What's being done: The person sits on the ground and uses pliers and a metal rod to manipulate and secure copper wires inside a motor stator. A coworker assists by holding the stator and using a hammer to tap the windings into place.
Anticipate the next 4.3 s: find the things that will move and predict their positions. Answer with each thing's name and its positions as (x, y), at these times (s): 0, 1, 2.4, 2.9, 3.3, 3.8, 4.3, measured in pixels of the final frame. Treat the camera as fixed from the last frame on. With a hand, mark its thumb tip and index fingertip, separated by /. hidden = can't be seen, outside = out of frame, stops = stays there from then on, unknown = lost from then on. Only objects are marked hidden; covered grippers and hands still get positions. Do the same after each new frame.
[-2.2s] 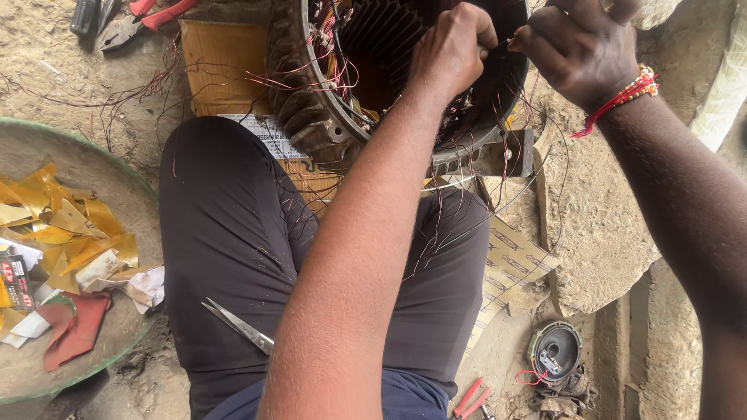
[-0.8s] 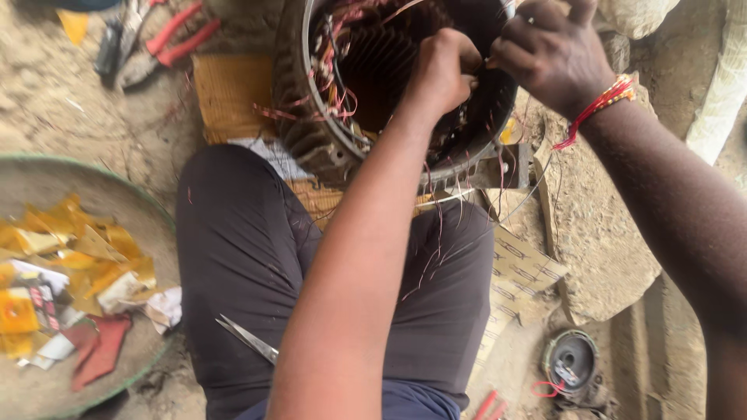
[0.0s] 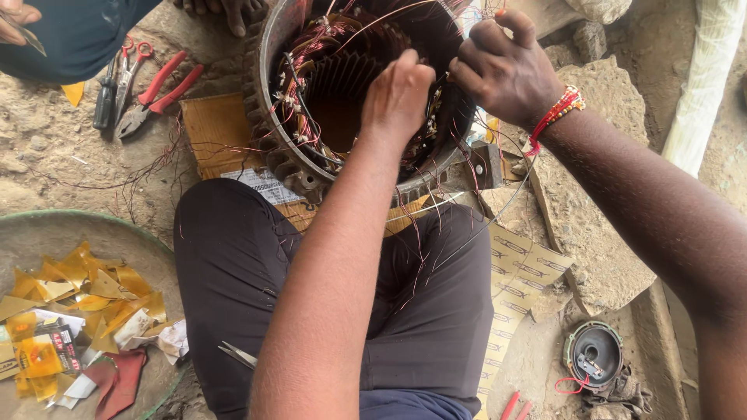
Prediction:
twisted bundle of copper wire leads: (444, 77) (441, 80) (442, 87) (453, 76) (456, 72) (463, 68) (458, 64)
left hand: (416, 82)/(422, 79) (433, 105)/(419, 91) (422, 128)/(410, 104) (446, 83)/(450, 67) (439, 80)/(447, 80) (443, 80)/(450, 76) (438, 76)/(444, 72)
right hand: (471, 67)/(459, 62) (459, 70)/(461, 64) (463, 67)/(472, 71) (468, 68)/(471, 73) (474, 65)/(492, 21) (469, 70)/(468, 59) (476, 72)/(470, 66)

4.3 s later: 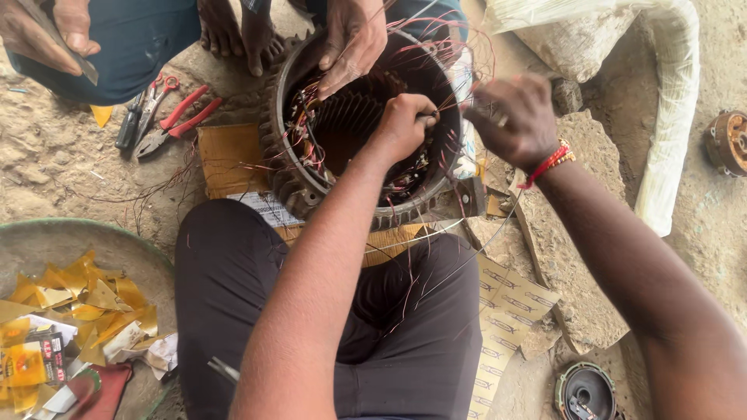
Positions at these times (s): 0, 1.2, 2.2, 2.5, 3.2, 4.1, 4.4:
twisted bundle of copper wire leads: (448, 107) (461, 115) (452, 108) (461, 108) (461, 116) (454, 106) (460, 102)
left hand: (431, 117)/(436, 114) (441, 116)/(450, 121) (443, 112)/(443, 116) (448, 111)/(446, 116) (440, 109)/(443, 110) (430, 111)/(439, 108) (427, 108)/(436, 108)
right hand: (464, 115)/(458, 109) (462, 116)/(465, 122) (454, 103)/(471, 119) (471, 114)/(471, 111) (473, 118)/(467, 117) (458, 102)/(460, 107) (468, 118)/(470, 113)

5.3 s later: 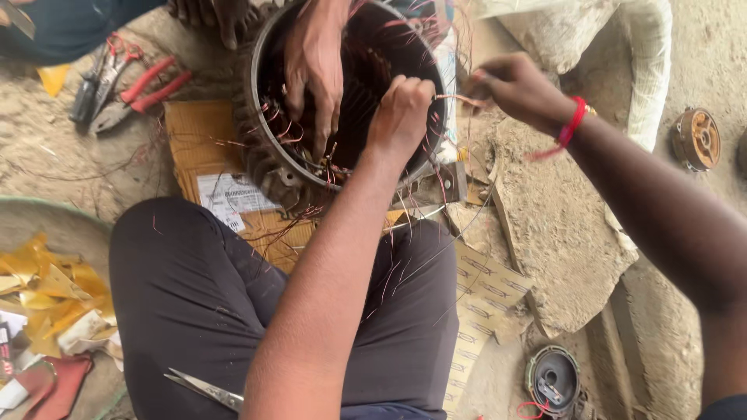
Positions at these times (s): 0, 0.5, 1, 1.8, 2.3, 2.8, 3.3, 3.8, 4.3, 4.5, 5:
pliers with one red grip: hidden hidden hidden hidden (529, 330) (657, 241) (590, 222) (518, 84) (502, 82) (512, 93) (515, 98)
twisted bundle of copper wire leads: (449, 97) (434, 99) (451, 118) (475, 145) hidden hidden hidden (453, 95) (452, 95) (454, 92) (457, 91)
right hand: (473, 78)/(467, 82) (447, 107)/(450, 96) (482, 298)/(476, 305) (420, 400)/(424, 383) (511, 368)/(511, 348) (651, 281)/(617, 244) (580, 253)/(582, 233) (547, 90)/(535, 73) (556, 63)/(539, 55) (556, 105)/(550, 96) (542, 114)/(536, 103)

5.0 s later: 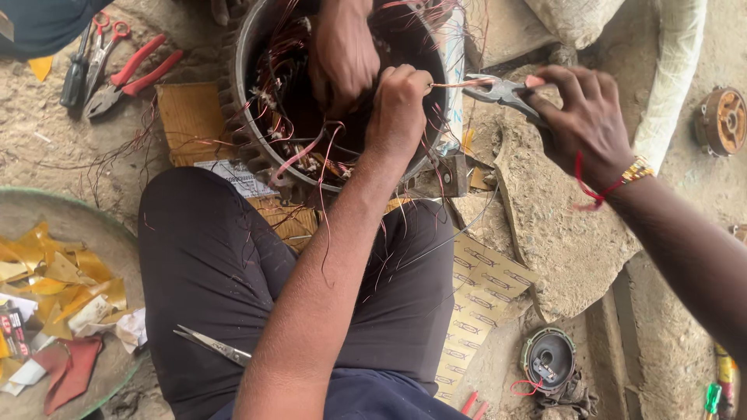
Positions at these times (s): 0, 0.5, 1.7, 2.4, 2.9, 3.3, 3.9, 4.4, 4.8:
pliers with one red grip: (510, 93) (491, 82) (494, 91) (485, 87) (484, 107) (490, 87) (488, 104) (487, 104) (490, 93)
left hand: (418, 86)/(430, 82) (417, 86)/(429, 82) (404, 66)/(406, 66) (421, 82)/(430, 81) (418, 83)/(431, 80) (417, 84)/(428, 79) (416, 84)/(429, 80) (420, 81)/(428, 80) (422, 81)/(429, 81)
right hand: (537, 111)/(532, 99) (539, 75)/(524, 68) (547, 99)/(527, 80) (538, 96)/(528, 83) (521, 140)/(509, 145) (545, 99)/(520, 72) (535, 119)/(529, 120) (524, 135)/(504, 124) (533, 101)/(519, 95)

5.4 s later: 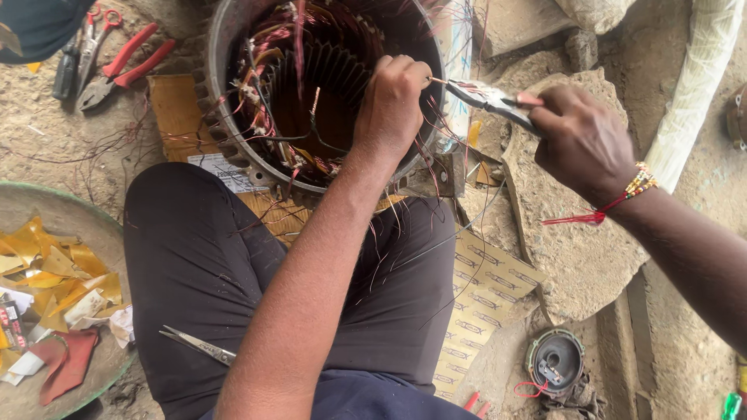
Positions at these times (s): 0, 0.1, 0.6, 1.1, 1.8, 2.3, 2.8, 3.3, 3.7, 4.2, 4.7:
pliers with one red grip: (493, 100) (495, 100) (499, 110) (488, 93) (485, 119) (488, 124) (489, 100) (487, 101) (490, 110) (486, 130) (490, 122)
right hand: (543, 115)/(540, 114) (545, 116)/(540, 116) (537, 142)/(516, 128) (522, 110)/(510, 91) (527, 147)/(523, 152) (517, 171)/(501, 168) (521, 113)/(510, 105) (524, 111)/(516, 110) (541, 127)/(536, 115) (531, 190)/(514, 183) (529, 144)/(509, 130)

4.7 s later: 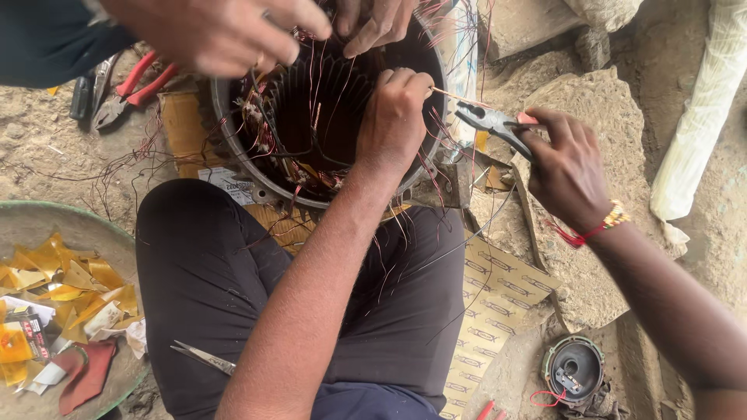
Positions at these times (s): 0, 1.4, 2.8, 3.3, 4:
pliers with one red grip: (500, 125) (490, 139) (494, 115) (491, 138) (495, 108)
right hand: (541, 147)/(520, 133) (540, 186)/(516, 183) (537, 129)/(540, 136) (543, 192)/(528, 199) (531, 122)/(514, 106)

